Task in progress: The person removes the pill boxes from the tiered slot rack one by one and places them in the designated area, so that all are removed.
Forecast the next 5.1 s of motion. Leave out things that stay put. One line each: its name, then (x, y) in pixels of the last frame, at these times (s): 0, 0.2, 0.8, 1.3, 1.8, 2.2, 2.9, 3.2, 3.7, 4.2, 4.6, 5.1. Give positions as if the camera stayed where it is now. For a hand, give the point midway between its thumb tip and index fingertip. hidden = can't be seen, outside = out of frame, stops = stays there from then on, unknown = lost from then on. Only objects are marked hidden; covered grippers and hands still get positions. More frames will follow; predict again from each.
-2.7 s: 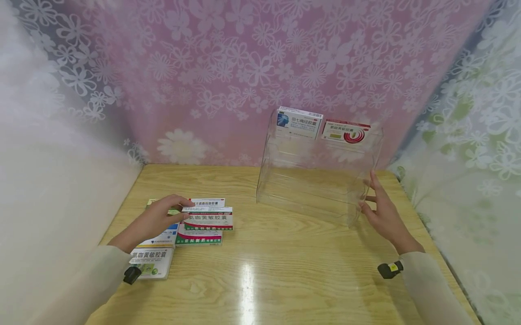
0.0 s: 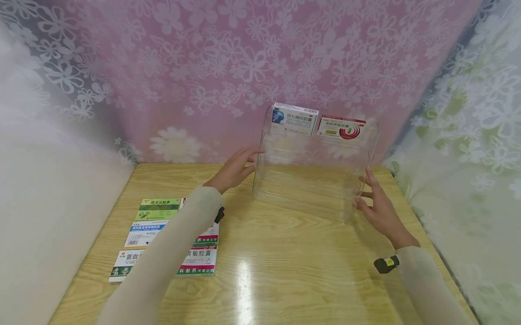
white pill box with red swirl: (341, 128) (341, 128) (341, 128) (341, 128) (340, 128) (338, 120) (279, 212) (256, 229) (243, 231) (239, 234) stops
right hand: (366, 183) (366, 184) (379, 147) (361, 114) (358, 120) (357, 117) (295, 203) (271, 219) (257, 221) (253, 223) (254, 220) (293, 152)

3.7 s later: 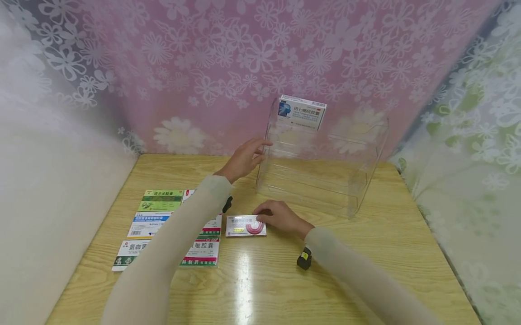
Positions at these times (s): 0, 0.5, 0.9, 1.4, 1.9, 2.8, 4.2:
white pill box with blue head picture: (301, 112) (301, 112) (301, 112) (301, 112) (301, 112) (313, 115) (257, 254)
right hand: (261, 216) (256, 219) (257, 215) (299, 147) (329, 104) (341, 111) (280, 242)

